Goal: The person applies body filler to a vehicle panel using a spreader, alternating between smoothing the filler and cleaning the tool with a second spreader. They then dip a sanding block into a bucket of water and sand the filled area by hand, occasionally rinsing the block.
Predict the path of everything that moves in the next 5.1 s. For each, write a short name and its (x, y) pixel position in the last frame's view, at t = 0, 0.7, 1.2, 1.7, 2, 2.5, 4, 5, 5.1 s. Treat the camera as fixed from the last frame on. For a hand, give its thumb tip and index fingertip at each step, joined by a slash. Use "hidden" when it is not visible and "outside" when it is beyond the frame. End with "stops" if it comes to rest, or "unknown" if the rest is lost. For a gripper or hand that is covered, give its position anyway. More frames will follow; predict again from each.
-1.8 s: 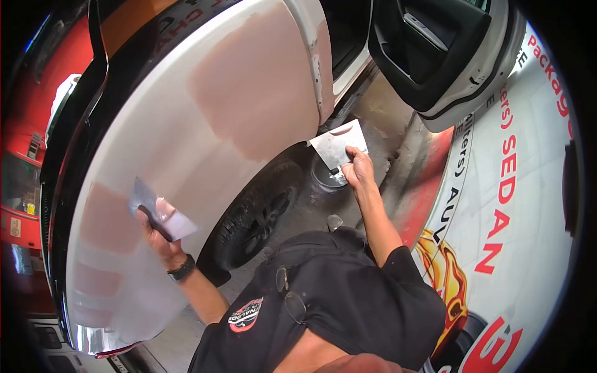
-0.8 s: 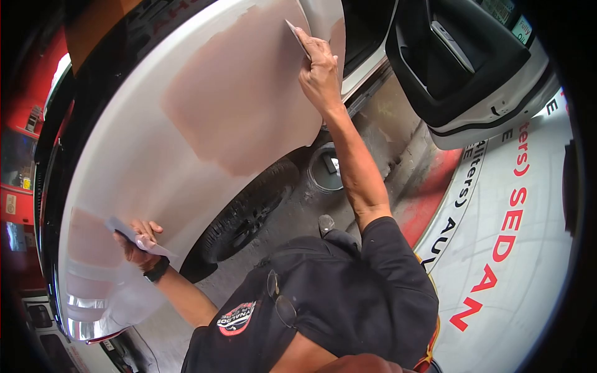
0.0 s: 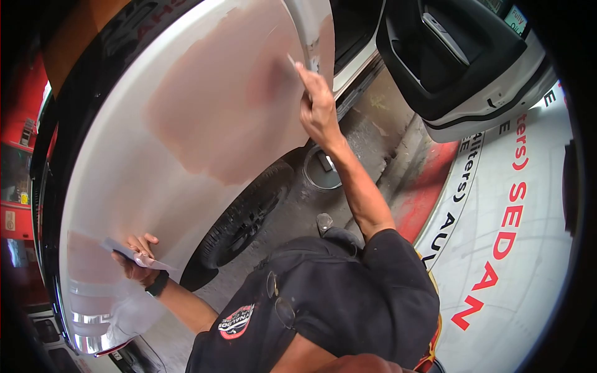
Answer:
metal spreader with pink filler blob: (135, 256) (134, 258) (138, 261) (135, 260) (166, 201) (127, 199) (136, 245) stops
thin metal spreader: (297, 71) (282, 40) (280, 91) (287, 105) (240, 181) (256, 151) (267, 127) (276, 84) (274, 105)
left hand: (110, 256)/(132, 250) (110, 257)/(132, 250) (109, 256)/(130, 251) (111, 255)/(132, 253) (146, 220)/(161, 206) (106, 217)/(114, 192) (104, 243)/(120, 231) stops
right hand: (303, 98)/(294, 67) (292, 61)/(278, 31) (284, 108)/(265, 84) (298, 125)/(286, 96) (252, 209)/(227, 202) (275, 161)/(247, 148) (270, 145)/(251, 124) (283, 105)/(261, 76) (279, 125)/(257, 99)

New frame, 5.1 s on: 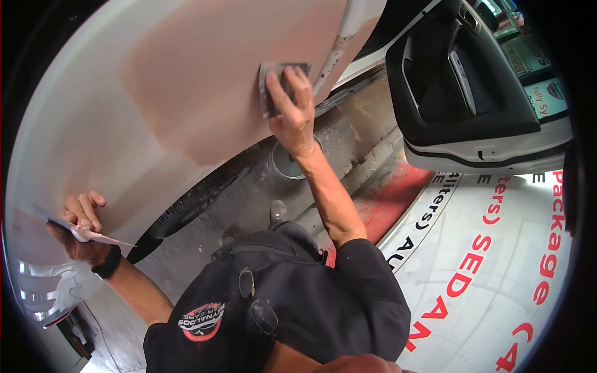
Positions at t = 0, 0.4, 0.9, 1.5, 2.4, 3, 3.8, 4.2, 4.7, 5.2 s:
metal spreader with pink filler blob: (84, 232) (84, 227) (170, 166) (72, 204) (78, 224) (76, 218) (82, 224) (90, 228) (168, 177) (235, 173)
thin metal spreader: (283, 89) (275, 130) (257, 178) (353, 21) (278, 89) (347, 25) (307, 56) (269, 111) (296, 150) (322, 154)
left hand: (49, 229)/(66, 217) (49, 227)/(70, 206) (143, 184)/(174, 168) (44, 216)/(64, 189) (47, 224)/(65, 212) (50, 223)/(69, 204) (51, 225)/(70, 214) (49, 224)/(65, 213) (139, 197)/(144, 179) (211, 176)/(222, 183)
right hand: (278, 111)/(268, 76) (279, 148)/(268, 122) (251, 207)/(228, 200) (350, 55)/(358, 19) (272, 110)/(267, 75) (340, 49)/(356, 14) (296, 81)/(295, 40) (269, 131)/(253, 100) (301, 173)/(295, 126) (335, 188)/(327, 160)

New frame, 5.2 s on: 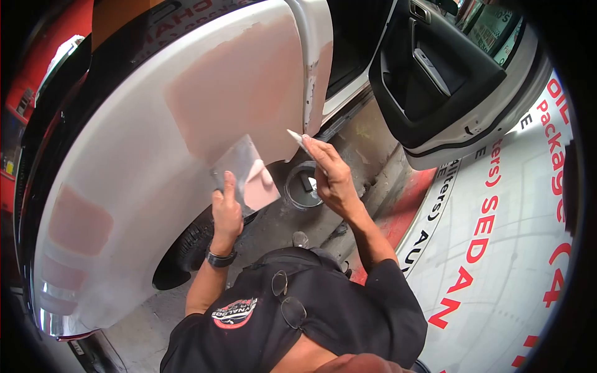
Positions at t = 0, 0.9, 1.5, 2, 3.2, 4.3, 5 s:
metal spreader with pink filler blob: (245, 175) (237, 164) (216, 172) (203, 210) (201, 217) (212, 218) (225, 208)
thin metal spreader: (300, 142) (264, 187) (276, 173) (310, 49) (249, 133) (273, 82) (266, 141)
left hand: (227, 177)/(236, 185) (232, 169)/(252, 159) (211, 174)/(218, 164) (192, 218)/(191, 208) (188, 217)/(193, 219) (200, 222)/(204, 217) (208, 206)/(215, 200)
right hand: (320, 169)/(302, 142) (281, 207)/(257, 194) (281, 201)/(259, 187) (313, 61)/(309, 38) (251, 154)/(236, 123) (274, 102)/(263, 71) (278, 163)/(265, 138)

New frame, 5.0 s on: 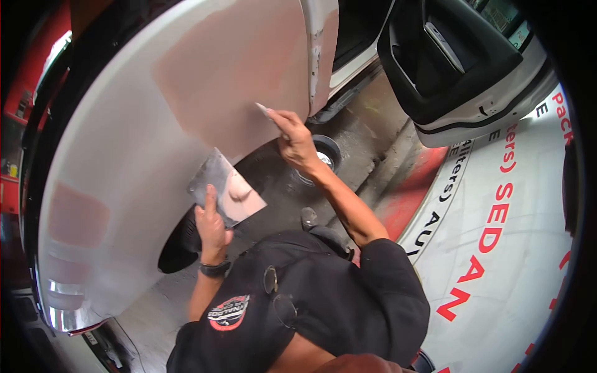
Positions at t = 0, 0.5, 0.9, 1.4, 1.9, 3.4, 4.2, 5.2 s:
metal spreader with pink filler blob: (227, 188) (220, 169) (225, 180) (228, 178) (229, 172) (243, 162) (212, 214) (220, 227)
thin metal spreader: (269, 115) (312, 64) (302, 19) (274, 75) (268, 123) (287, 156) (318, 107) (304, 49)
left hand: (208, 188)/(216, 180) (196, 167)/(212, 154) (204, 177)/(216, 165) (209, 174)/(221, 165) (208, 167)/(223, 158) (226, 158)/(248, 147) (199, 199)/(215, 198) (208, 218)/(217, 214)
right hand: (283, 138)/(268, 112) (320, 93)/(315, 58) (308, 40)/(309, 11) (277, 94)/(265, 70) (279, 141)/(264, 117) (307, 182)/(278, 166) (326, 114)/(316, 86) (306, 64)/(309, 43)

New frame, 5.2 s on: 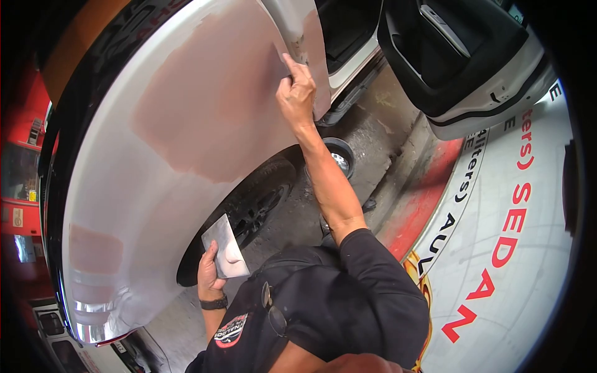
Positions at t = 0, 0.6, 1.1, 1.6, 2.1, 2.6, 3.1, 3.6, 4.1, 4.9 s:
metal spreader with pink filler blob: (225, 248) (225, 249) (224, 248) (224, 249) (226, 244) (236, 197) (228, 231) (226, 236) (227, 242) (235, 232)
thin metal spreader: (283, 62) (281, 81) (273, 111) (285, 59) (267, 117) (278, 198) (288, 77) (301, 85) (255, 138) (301, 95)
left hand: (212, 241)/(222, 236) (213, 243)/(224, 239) (213, 239)/(223, 237) (212, 244)/(222, 238) (215, 237)/(226, 234) (218, 198)/(228, 188) (213, 229)/(223, 221) (211, 235)/(221, 227) (211, 240)/(222, 232) (218, 230)/(227, 219)
right hand: (287, 78)/(286, 55) (282, 95)/(276, 70) (286, 133)/(278, 106) (286, 74)/(287, 50) (274, 138)/(256, 116) (300, 206)/(267, 193) (290, 95)/(289, 74) (303, 103)/(300, 80) (263, 153)/(246, 134) (301, 113)/(299, 90)

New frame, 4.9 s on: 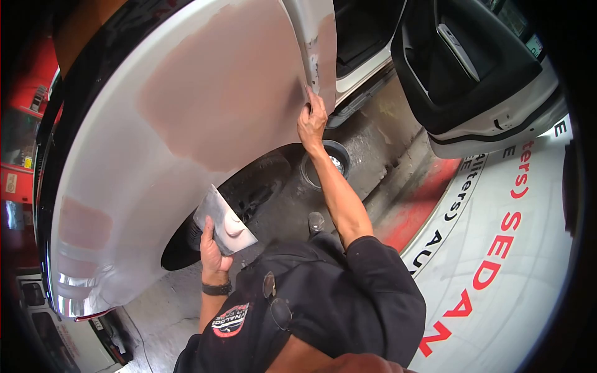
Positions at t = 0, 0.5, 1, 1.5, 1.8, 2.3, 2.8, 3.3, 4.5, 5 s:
metal spreader with pink filler blob: (224, 221) (244, 202) (273, 180) (251, 184) (242, 195) (233, 221) (336, 171) (370, 117) (347, 132) (344, 141)
thin metal spreader: (306, 95) (301, 160) (300, 186) (262, 230) (281, 189) (346, 203) (338, 134) (374, 116) (378, 82) (361, 90)
left hand: (208, 218)/(218, 208) (235, 192)/(247, 204) (259, 175)/(273, 197) (221, 169)/(249, 159) (221, 186)/(246, 177) (220, 210)/(236, 210) (330, 155)/(342, 158) (366, 100)/(377, 108) (339, 121)/(344, 128) (336, 132)/(339, 135)
right hand: (304, 113)/(305, 90) (309, 172)/(293, 154) (305, 204)/(284, 188) (265, 254)/(248, 240) (296, 214)/(266, 199) (352, 203)/(355, 191) (347, 142)/(352, 135) (379, 116)/(381, 111) (384, 81)/(374, 74) (369, 91)/(358, 87)

